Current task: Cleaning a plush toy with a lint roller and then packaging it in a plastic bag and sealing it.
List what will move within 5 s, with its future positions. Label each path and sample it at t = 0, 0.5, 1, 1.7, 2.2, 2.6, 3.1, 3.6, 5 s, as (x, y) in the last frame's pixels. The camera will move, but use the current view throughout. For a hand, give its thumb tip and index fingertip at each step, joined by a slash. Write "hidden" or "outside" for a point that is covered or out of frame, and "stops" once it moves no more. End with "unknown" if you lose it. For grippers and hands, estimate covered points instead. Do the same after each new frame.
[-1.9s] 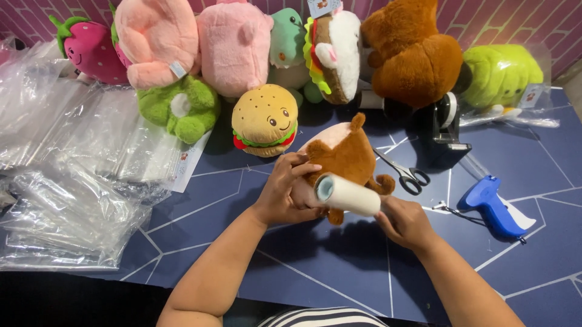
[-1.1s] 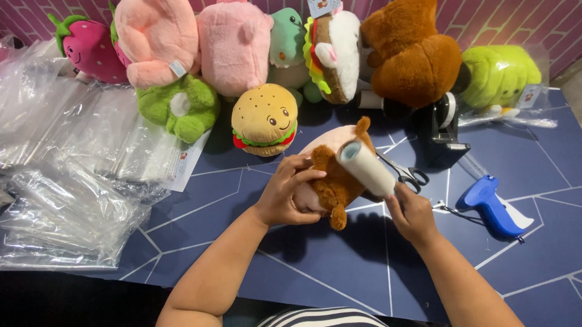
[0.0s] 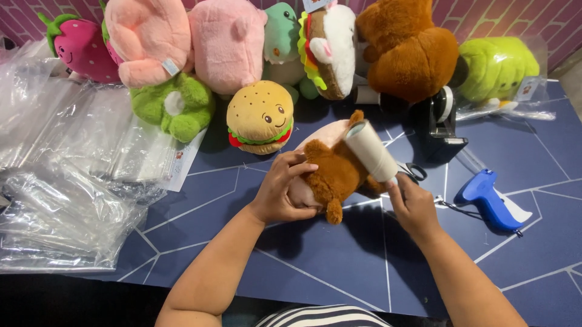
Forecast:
brown monkey plush toy: (329, 167) (328, 162) (325, 161) (320, 159) (320, 160) (320, 160) (320, 157) (325, 162) (328, 166)
white lint roller with light blue handle: (371, 152) (358, 170) (356, 172) (374, 143) (373, 144) (353, 162) (339, 179) (335, 185) (381, 139)
left hand: (320, 208)/(316, 168) (316, 200)/(310, 158) (314, 192)/(302, 151) (297, 161)/(285, 129) (291, 160)/(284, 133) (290, 158)/(284, 130) (288, 150)/(288, 134) (293, 161)/(290, 138) (298, 179)/(296, 148)
right hand: (390, 184)/(390, 178) (383, 194)/(383, 195) (381, 195)/(380, 189) (390, 178)/(390, 177) (389, 178)/(389, 177) (375, 190)/(379, 184) (366, 199)/(368, 193) (364, 204)/(368, 196) (399, 172)/(399, 173)

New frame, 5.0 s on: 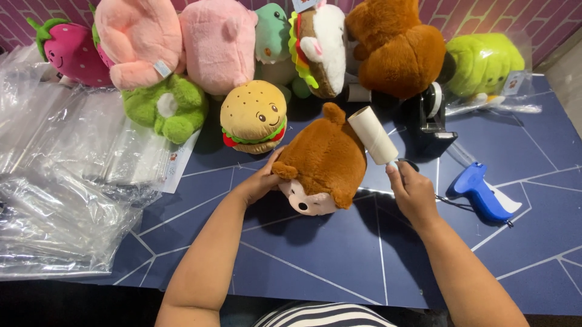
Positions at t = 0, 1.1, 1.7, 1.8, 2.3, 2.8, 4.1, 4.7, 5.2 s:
white lint roller with light blue handle: (373, 136) (373, 138) (368, 134) (371, 135) (371, 133) (364, 149) (366, 167) (345, 194) (377, 134)
left hand: (293, 177)/(289, 147) (302, 188)/(294, 144) (304, 190)/(294, 145) (304, 191)/(293, 145) (303, 192)/(292, 145) stops
right hand: (392, 168)/(392, 169) (391, 169)/(400, 169) (390, 168)/(398, 172) (392, 169)/(398, 169) (391, 167)/(385, 175) (384, 176)/(388, 173) (386, 186)/(388, 191) (372, 198)/(373, 191) (392, 164)/(384, 172)

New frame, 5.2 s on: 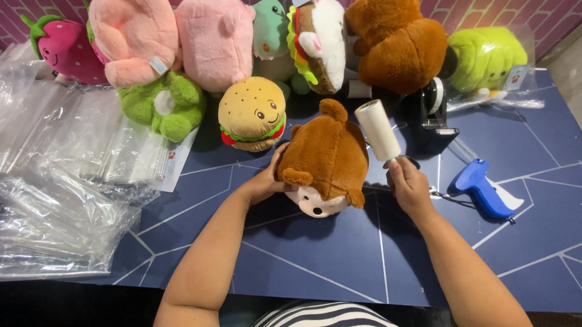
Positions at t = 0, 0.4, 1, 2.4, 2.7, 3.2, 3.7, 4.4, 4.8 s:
brown monkey plush toy: (324, 162) (323, 162) (326, 160) (308, 155) (306, 153) (302, 153) (303, 150) (302, 149) (308, 151)
white lint roller with light blue handle: (378, 131) (354, 168) (376, 133) (345, 163) (367, 155) (348, 157) (378, 137) (352, 172) (339, 179)
left hand: (299, 190)/(290, 143) (299, 187)/(292, 142) (300, 185)/(292, 145) (260, 142)/(282, 136) (255, 130)/(283, 139) (254, 135)/(279, 135) (250, 136)/(274, 136) (257, 143)/(264, 140) (255, 142)/(266, 138)
right hand: (394, 162)/(385, 169) (376, 182)/(375, 190) (388, 159)/(381, 176) (365, 190)/(369, 194) (383, 182)/(373, 193) (364, 185)/(365, 191) (385, 171)/(372, 178) (369, 194)/(367, 190) (362, 194)/(363, 187)

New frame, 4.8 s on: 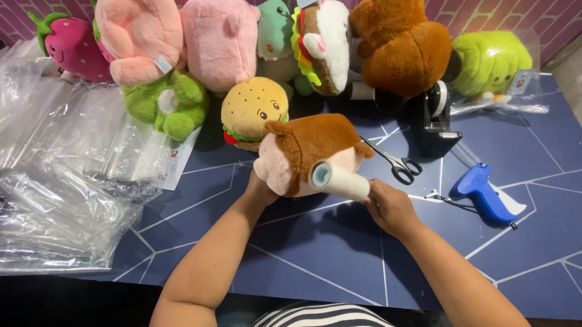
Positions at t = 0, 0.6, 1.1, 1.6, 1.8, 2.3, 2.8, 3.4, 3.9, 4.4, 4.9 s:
brown monkey plush toy: (309, 153) (310, 156) (306, 156) (302, 149) (302, 141) (308, 149) (325, 166) (329, 172) (330, 169) (333, 177) (328, 180)
white lint roller with light blue handle: (340, 181) (343, 187) (359, 197) (322, 210) (347, 203) (342, 180) (355, 191) (367, 146) (343, 199) (362, 146) (353, 126)
left hand: (257, 143)/(268, 139) (249, 144)/(264, 138) (242, 142)/(259, 136) (238, 142)/(257, 135) (239, 149)/(258, 142) (254, 153)/(276, 147) (295, 173)/(308, 168) (308, 197)/(307, 186) (310, 195)/(307, 191) (318, 202)/(327, 203) (311, 206)/(325, 209)
right hand: (363, 196)/(364, 189) (368, 193)/(367, 179) (381, 194)/(375, 181) (352, 204)/(353, 187) (370, 207)/(367, 191) (362, 198)/(364, 192) (382, 199)/(378, 184) (391, 170)/(399, 162) (377, 202)/(377, 185) (392, 176)/(396, 164) (395, 153)/(398, 141)

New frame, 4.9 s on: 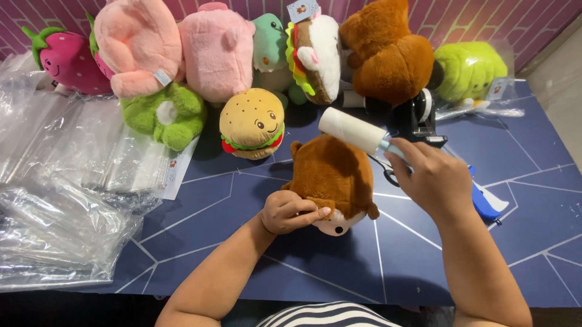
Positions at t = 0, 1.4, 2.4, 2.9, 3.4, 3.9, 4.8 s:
brown monkey plush toy: (332, 182) (327, 180) (325, 173) (334, 175) (330, 168) (323, 169) (321, 171)
white lint roller with light blue handle: (353, 131) (348, 162) (368, 163) (361, 149) stops
left hand: (317, 207)/(330, 210) (320, 220)/(305, 171) (289, 162)/(295, 149) (309, 183)/(317, 160) (320, 215)/(324, 174) (309, 183)/(305, 179) (308, 185)/(298, 188)
right hand: (392, 155)/(394, 143) (377, 183)/(378, 173) (380, 193)/(380, 162) (360, 198)/(370, 171) (362, 182)/(360, 172) (357, 162)/(351, 168) (347, 78)/(347, 82)

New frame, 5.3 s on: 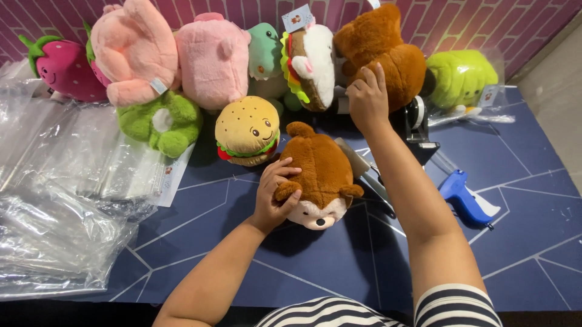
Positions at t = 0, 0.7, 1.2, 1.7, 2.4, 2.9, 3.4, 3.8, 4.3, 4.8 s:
small paper hang tag: hidden hidden (375, 150) (370, 191) (347, 193) stops
blue tagging gun: (465, 198) (465, 198) (465, 198) (465, 198) (465, 198) (465, 198) (459, 187) (467, 187) (382, 222) (378, 223)
left hand: (302, 190)/(292, 190) (312, 198)/(326, 201) (339, 199)/(352, 181) (346, 184)/(339, 184) (341, 192)/(336, 185) (340, 194)/(336, 186) (340, 192)/(340, 186) (338, 193)/(339, 186) (339, 195)/(337, 185) (338, 198)/(337, 187)
right hand: (346, 91)/(351, 92) (348, 82)/(349, 83) (384, 156)/(384, 147) (384, 186)/(373, 186) (347, 185)/(344, 180) (397, 156)/(398, 152) (464, 207)/(465, 185) (467, 207)/(477, 173) (374, 216)/(371, 195) (373, 216)/(367, 198)

